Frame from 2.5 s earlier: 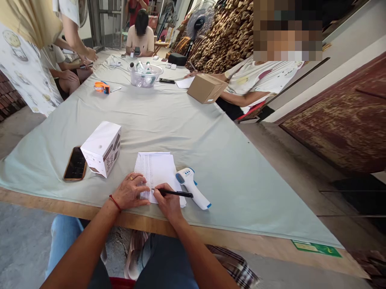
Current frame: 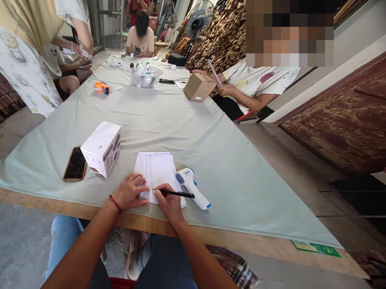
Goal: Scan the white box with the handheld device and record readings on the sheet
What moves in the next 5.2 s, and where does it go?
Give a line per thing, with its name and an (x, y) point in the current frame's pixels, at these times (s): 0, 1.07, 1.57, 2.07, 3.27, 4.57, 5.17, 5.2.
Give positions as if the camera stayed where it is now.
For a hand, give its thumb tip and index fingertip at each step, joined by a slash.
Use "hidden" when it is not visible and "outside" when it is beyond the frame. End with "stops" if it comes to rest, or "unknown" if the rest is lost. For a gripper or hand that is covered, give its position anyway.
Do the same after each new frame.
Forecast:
white Super Meal box: (102, 148) (102, 148) (102, 148) hidden (126, 155) (124, 153) (103, 146) (103, 146)
white and blue infrared thermometer: (192, 187) (192, 187) (192, 187) (188, 181) (136, 183) (144, 184) (186, 186) (189, 187)
black pen: (174, 193) (179, 194) (166, 187) stops
left hand: (151, 203)/(149, 191) (150, 203)/(149, 192) (125, 175)/(112, 167) unknown
right hand: (157, 190)/(156, 192) (160, 188)/(160, 190) (177, 179)/(166, 168) (184, 183)/(189, 178) (131, 183)/(130, 192) (139, 184)/(136, 191) (179, 188)/(173, 192) (182, 189)/(176, 192)

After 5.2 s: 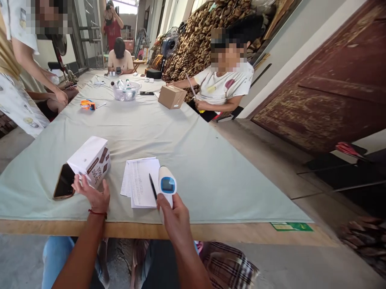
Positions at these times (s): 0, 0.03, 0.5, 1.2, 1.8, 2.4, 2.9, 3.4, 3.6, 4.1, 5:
white and blue infrared thermometer: (167, 189) (169, 189) (181, 186) (176, 187) stops
black pen: (154, 190) (154, 190) (154, 190) (153, 186) (165, 200) (164, 201) (161, 202) stops
left hand: (105, 180)/(86, 174) (107, 181)/(92, 174) (136, 198)/(135, 188) (141, 211)/(137, 192) (141, 210)/(138, 195) (139, 204)/(141, 197) stops
right hand: (160, 192)/(158, 197) (163, 192)/(160, 196) (174, 189)/(176, 185) (153, 187)/(153, 181) (155, 190)/(153, 186) (151, 196)/(151, 198) (149, 197)/(151, 201) stops

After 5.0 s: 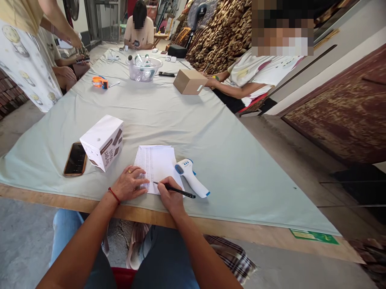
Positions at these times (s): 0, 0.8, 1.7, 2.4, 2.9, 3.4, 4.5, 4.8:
white Super Meal box: (103, 142) (103, 142) (103, 142) (107, 144) (120, 146) stops
white and blue infrared thermometer: (191, 177) (191, 177) (191, 177) (190, 163) (144, 174) (135, 173) stops
black pen: (175, 189) (177, 189) (162, 181) (157, 175) stops
left hand: (147, 190)/(149, 183) (147, 190)/(149, 183) (121, 171)/(114, 161) (109, 161)/(92, 151) (111, 158)/(105, 149) (112, 158)/(107, 150) (114, 157)/(108, 149) (120, 161)/(107, 150)
right hand: (160, 184)/(162, 188) (162, 183)/(164, 189) (171, 177)/(160, 166) (182, 168)/(188, 163) (139, 177)/(137, 190) (129, 176)/(131, 186) stops

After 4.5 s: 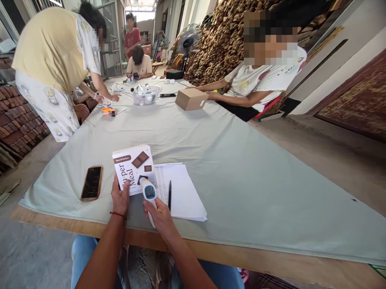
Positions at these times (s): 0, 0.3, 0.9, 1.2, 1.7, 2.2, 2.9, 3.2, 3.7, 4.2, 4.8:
white Super Meal box: (133, 169) (134, 168) (119, 165) (113, 164) (111, 167) stops
white and blue infrared thermometer: (149, 197) (150, 195) (168, 197) (193, 200) (227, 199) (207, 191) (214, 198) stops
black pen: (170, 197) (170, 197) (170, 197) (170, 197) (170, 197) (170, 197) (173, 196) (202, 207) (196, 207) (188, 210) (188, 211)
right hand: (144, 199)/(146, 208) (144, 198)/(147, 207) (162, 203)/(162, 206) (185, 206)/(185, 207) (217, 203)/(221, 196) (208, 197)/(211, 189) (174, 189)/(167, 183) (194, 192)/(185, 191) (175, 203)/(177, 204) (174, 204)/(173, 207) (173, 205)/(174, 208)

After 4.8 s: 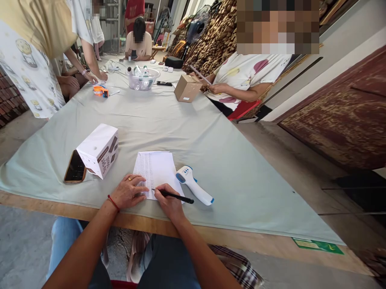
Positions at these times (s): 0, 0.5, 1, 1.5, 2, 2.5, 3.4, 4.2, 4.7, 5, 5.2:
white Super Meal box: (99, 150) (99, 150) (99, 150) (99, 150) (99, 150) (99, 150) (99, 150) (98, 148) (116, 152) (119, 154) (120, 155)
white and blue infrared thermometer: (194, 185) (194, 185) (194, 185) (194, 185) (194, 185) (194, 185) (194, 185) (188, 179) (172, 178) (137, 184) (134, 181)
black pen: (174, 196) (176, 195) (175, 195) (176, 195) (175, 196) (175, 196) (179, 201) (170, 185) stops
left hand: (145, 196)/(149, 191) (145, 197)/(149, 191) (146, 197)/(149, 191) (145, 197)/(149, 191) (145, 197)/(149, 191) (145, 196)/(149, 191) (144, 196)/(146, 189) (107, 165)/(84, 159) (110, 167)/(100, 156) (110, 165)/(106, 157) (111, 165)/(106, 157)
right hand: (156, 190)/(156, 193) (157, 189)/(157, 192) (157, 190)/(157, 192) (157, 190)/(157, 192) (158, 190)/(158, 192) (158, 190)/(158, 192) (162, 184)/(159, 182) (186, 184)/(191, 180) (164, 182)/(164, 184) (133, 187)/(134, 198) (130, 183)/(131, 192)

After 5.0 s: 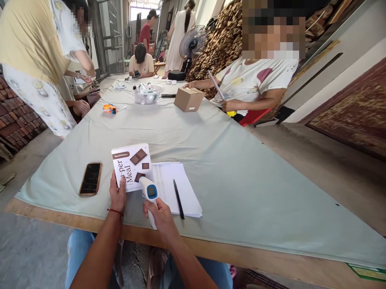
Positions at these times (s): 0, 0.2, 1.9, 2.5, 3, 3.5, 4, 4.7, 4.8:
white Super Meal box: (131, 167) (132, 167) (114, 164) stops
white and blue infrared thermometer: (150, 196) (147, 192) (188, 191) (216, 196) (200, 190) (208, 197) stops
black pen: (179, 199) (179, 199) (179, 199) (179, 199) (179, 199) (179, 199) (187, 196) (198, 210) (202, 209)
left hand: (123, 178)/(119, 169) (124, 178)/(119, 169) (126, 180)/(101, 171) (158, 205)/(160, 192) (160, 211)/(160, 198) (160, 210)/(160, 198) (159, 204)/(161, 198) (160, 209)/(161, 201) (160, 209)/(161, 202)
right hand: (146, 200)/(148, 210) (143, 195)/(145, 205) (176, 195)/(175, 197) (205, 199)/(204, 198) (196, 196)/(200, 188) (186, 194)/(185, 187) (179, 194)/(171, 185) (180, 202)/(174, 197) (176, 203)/(173, 200)

